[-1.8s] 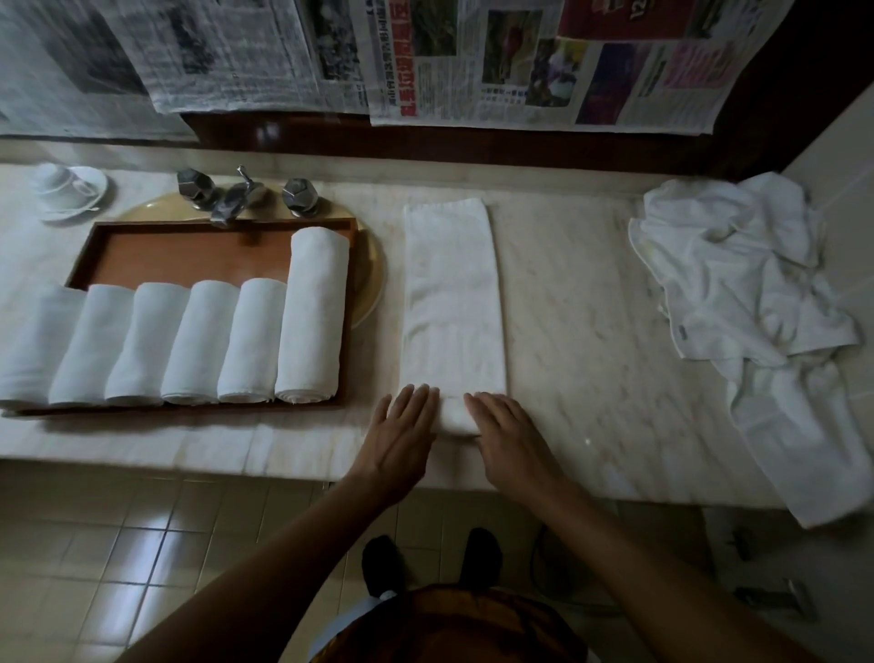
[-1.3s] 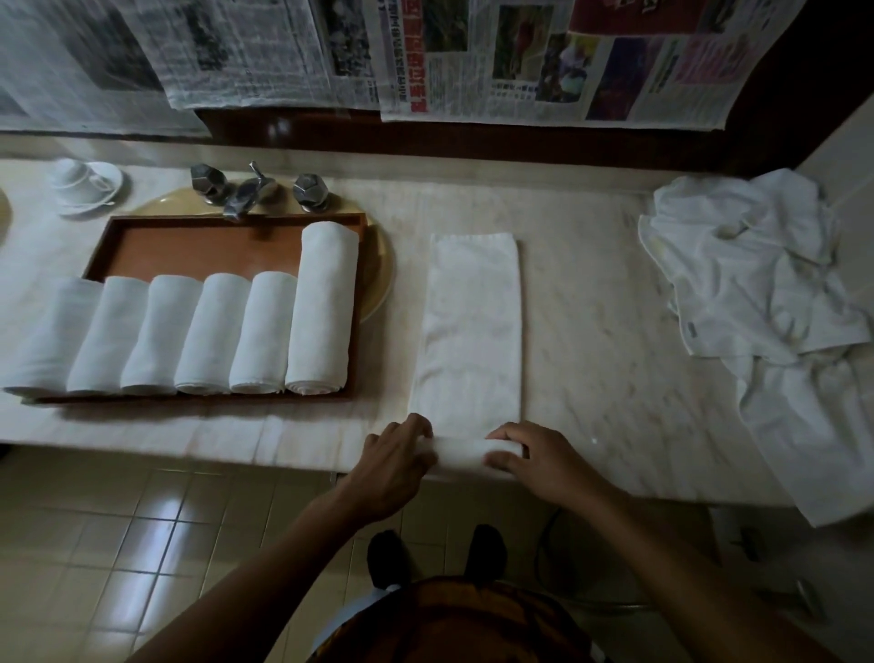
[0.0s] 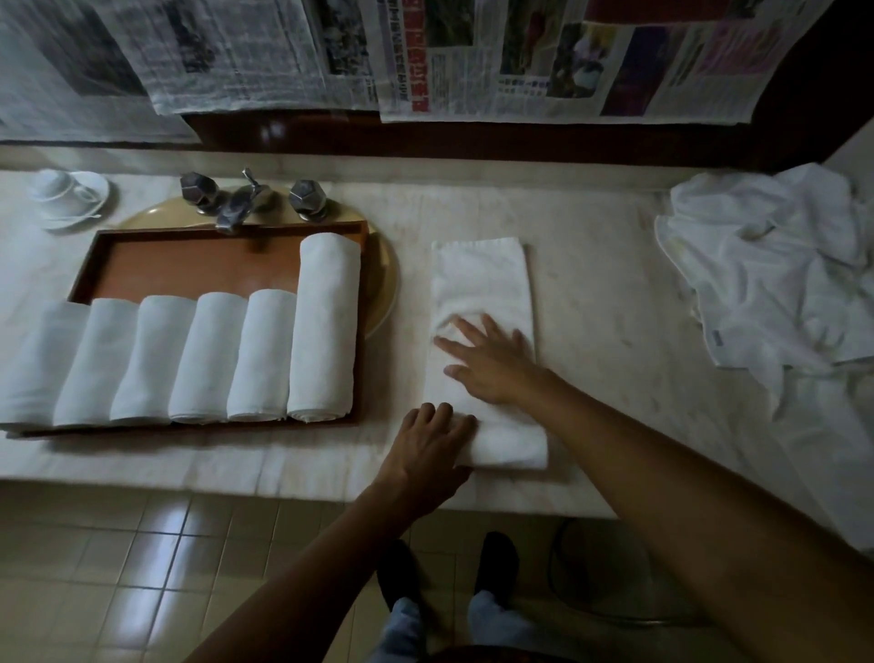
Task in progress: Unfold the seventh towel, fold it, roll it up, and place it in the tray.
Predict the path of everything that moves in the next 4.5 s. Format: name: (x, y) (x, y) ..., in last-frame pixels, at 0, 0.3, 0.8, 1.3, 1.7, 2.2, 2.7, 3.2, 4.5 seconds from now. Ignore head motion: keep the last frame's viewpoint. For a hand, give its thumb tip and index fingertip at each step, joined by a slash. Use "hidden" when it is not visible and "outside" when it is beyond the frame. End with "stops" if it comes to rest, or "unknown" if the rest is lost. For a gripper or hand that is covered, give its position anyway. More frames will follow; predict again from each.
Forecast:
white hand towel: (486, 355) (484, 358) (485, 358) (483, 352) (485, 377) (484, 369) (488, 353) (484, 353) (488, 381)
left hand: (476, 468)/(475, 418) (472, 468)/(474, 422) (472, 466)/(475, 417) (471, 466)/(475, 416) (474, 498)/(466, 444) (463, 444)/(451, 429) (468, 428)/(440, 385) (461, 432)/(462, 377) (463, 464)/(474, 400)
right hand: (448, 366)/(438, 336) (437, 292)/(443, 261) (493, 273)/(508, 250) (501, 436)/(502, 403) (502, 496)/(500, 448) (508, 445)/(504, 428) (523, 481)/(494, 426) (516, 433)/(493, 386) (502, 474)/(488, 416)

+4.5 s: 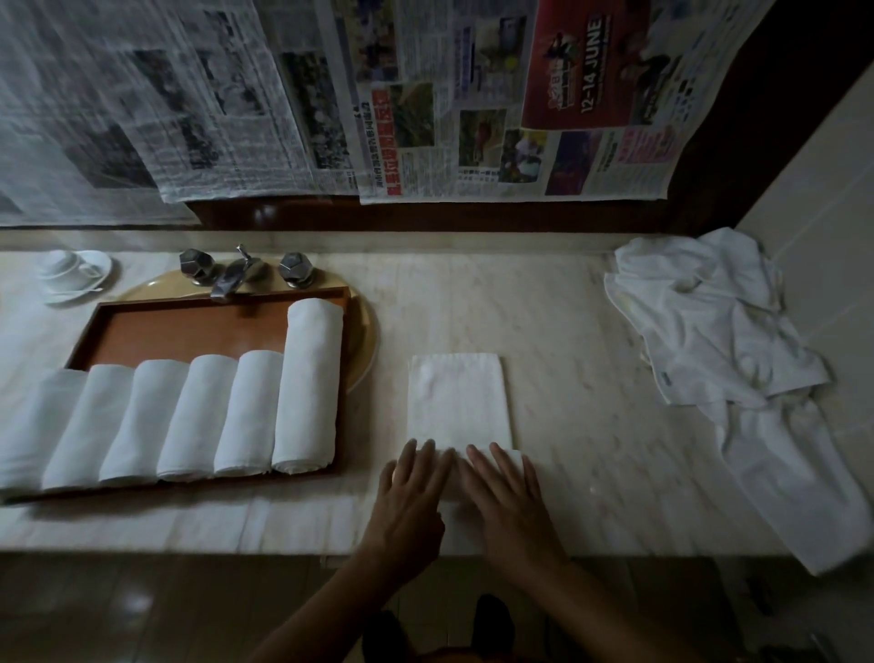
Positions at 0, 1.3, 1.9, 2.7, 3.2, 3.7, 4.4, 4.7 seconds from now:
white hand towel: (460, 427) (459, 462) (460, 460) (456, 461) (454, 468) (442, 494) (274, 564) (161, 561)
left hand: (440, 508)/(448, 445) (435, 489)/(426, 465) (441, 497)/(439, 433) (431, 477)/(394, 447) (428, 435)/(425, 440) (395, 472)/(393, 474) (213, 550)/(215, 546) (90, 569)/(91, 544)
right hand: (478, 516)/(462, 459) (468, 523)/(457, 476) (470, 497)/(449, 435) (483, 507)/(455, 437) (471, 492)/(452, 437) (478, 452)/(468, 468) (325, 499)/(314, 516) (227, 482)/(225, 490)

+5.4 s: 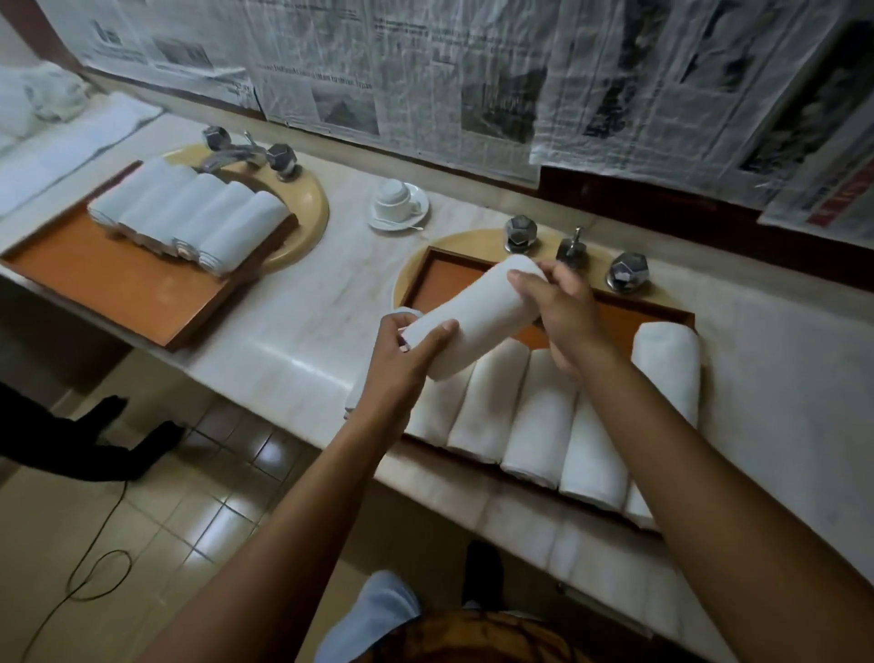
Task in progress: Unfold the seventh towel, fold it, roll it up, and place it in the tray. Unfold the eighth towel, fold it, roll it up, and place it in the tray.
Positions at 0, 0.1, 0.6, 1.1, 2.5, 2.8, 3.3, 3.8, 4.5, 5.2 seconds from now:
white hand towel: (474, 316) (457, 273) (402, 238) (406, 253) (402, 253) (400, 250) (602, 400) stops
left hand: (452, 323)/(424, 322) (453, 312)/(420, 303) (424, 269)/(405, 280) (415, 290)/(394, 305) (406, 288)/(408, 274) (385, 306)/(400, 290) (370, 291)/(378, 281) (468, 315)/(479, 305) outside outside
right hand: (510, 270)/(518, 265) (492, 235)/(503, 235) (429, 217)/(451, 223) (428, 236)/(454, 235) (427, 262)/(459, 286) (396, 293)/(452, 291) (431, 281)/(462, 284) (613, 409)/(614, 399) outside outside

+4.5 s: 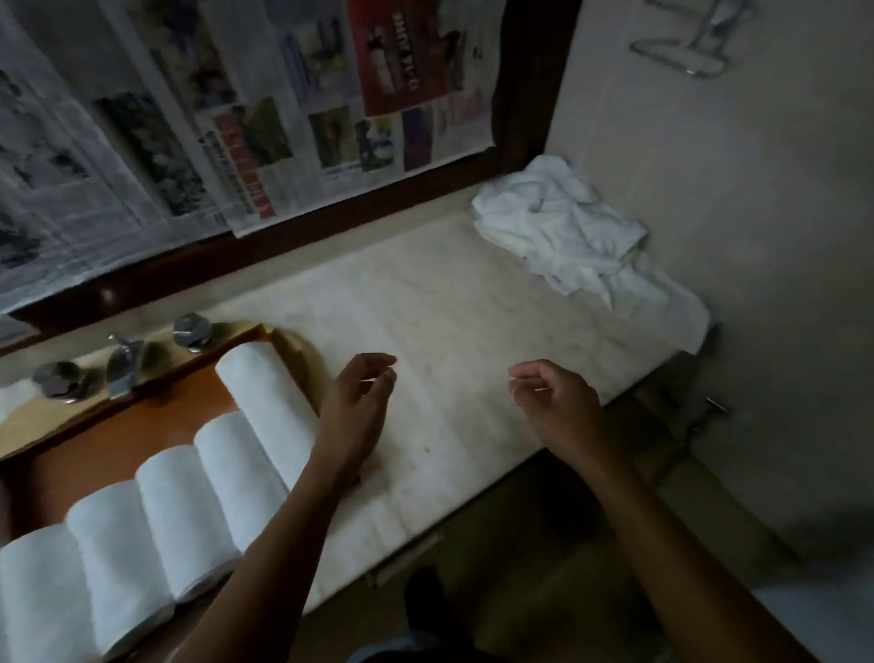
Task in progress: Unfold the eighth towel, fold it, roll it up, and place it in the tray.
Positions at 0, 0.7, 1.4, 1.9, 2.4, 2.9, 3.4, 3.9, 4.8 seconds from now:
white hand towel with small label: (621, 280) (621, 280) (573, 311) (518, 375) (494, 468) (496, 506) (495, 501) (502, 485) (469, 378)
left hand: (388, 370)/(395, 360) (541, 289)/(548, 284) (563, 306)/(560, 311) (513, 362)/(518, 361) (465, 421)/(434, 414) (528, 461)/(534, 457) (448, 481)/(431, 474) (425, 510)/(425, 516) (334, 295)/(335, 302)
right hand: (515, 382)/(508, 375) (623, 311)/(629, 296) (587, 318)/(573, 312) (507, 306)/(516, 281) (508, 422)/(504, 416) (554, 475)/(516, 371) (548, 405)/(552, 383) (580, 416)/(590, 408) (471, 248)/(477, 246)

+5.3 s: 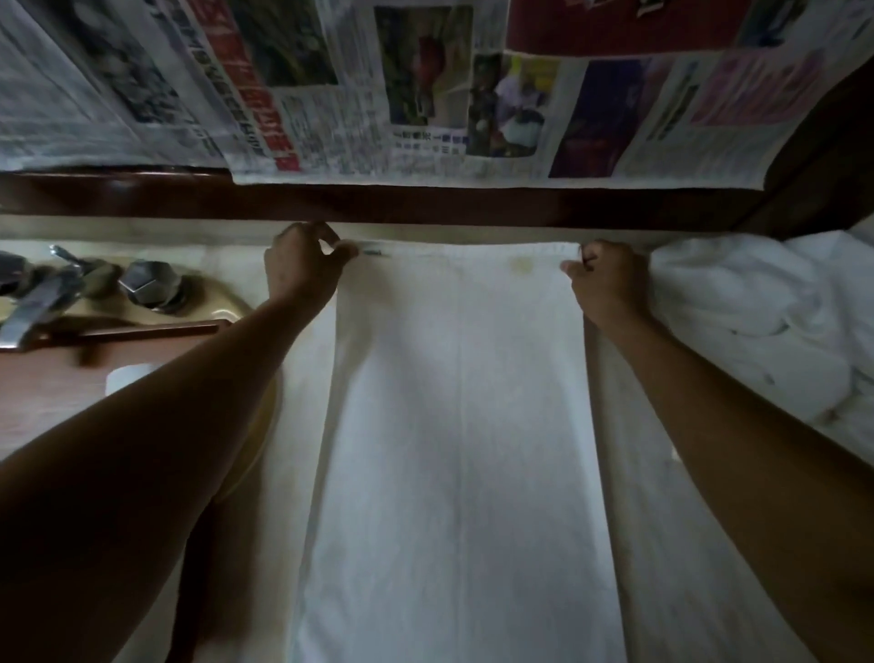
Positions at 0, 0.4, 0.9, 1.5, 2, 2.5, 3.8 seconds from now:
white hand towel with small label: (462, 458) (461, 451) (453, 476) stops
left hand: (356, 242)/(340, 247) (386, 281)/(377, 260) (373, 300)/(355, 263) (364, 387)/(341, 341) (349, 485)/(330, 432) (324, 660)/(309, 577) (468, 643)/(446, 565)
right hand: (565, 263)/(581, 281) (522, 275)/(553, 238) (531, 292)/(545, 260) (566, 389)/(583, 350) (586, 510)/(600, 465) (574, 640)/(596, 573) (541, 563)/(556, 512)

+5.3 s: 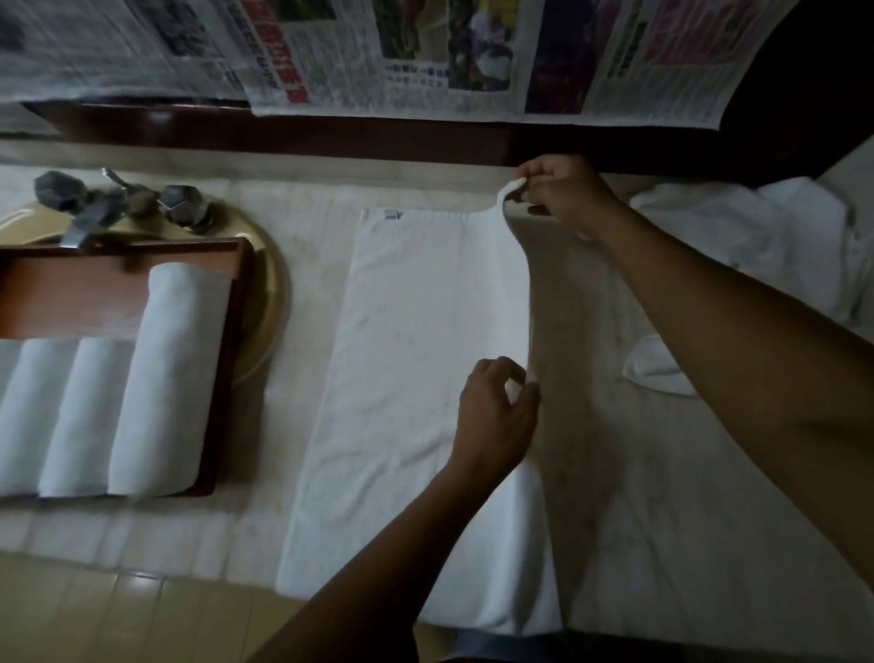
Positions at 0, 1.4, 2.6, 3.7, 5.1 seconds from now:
white hand towel with small label: (430, 410) (400, 413) (400, 413) (393, 416) (387, 404)
left hand: (533, 379)/(531, 384) (330, 380)/(327, 394) (320, 416)/(311, 434) (303, 438)/(298, 450) (307, 519)/(289, 528)
right hand: (522, 194)/(513, 181) (360, 209)/(375, 215) (355, 286)/(352, 253) (341, 359)/(345, 320) (329, 405)/(322, 359)

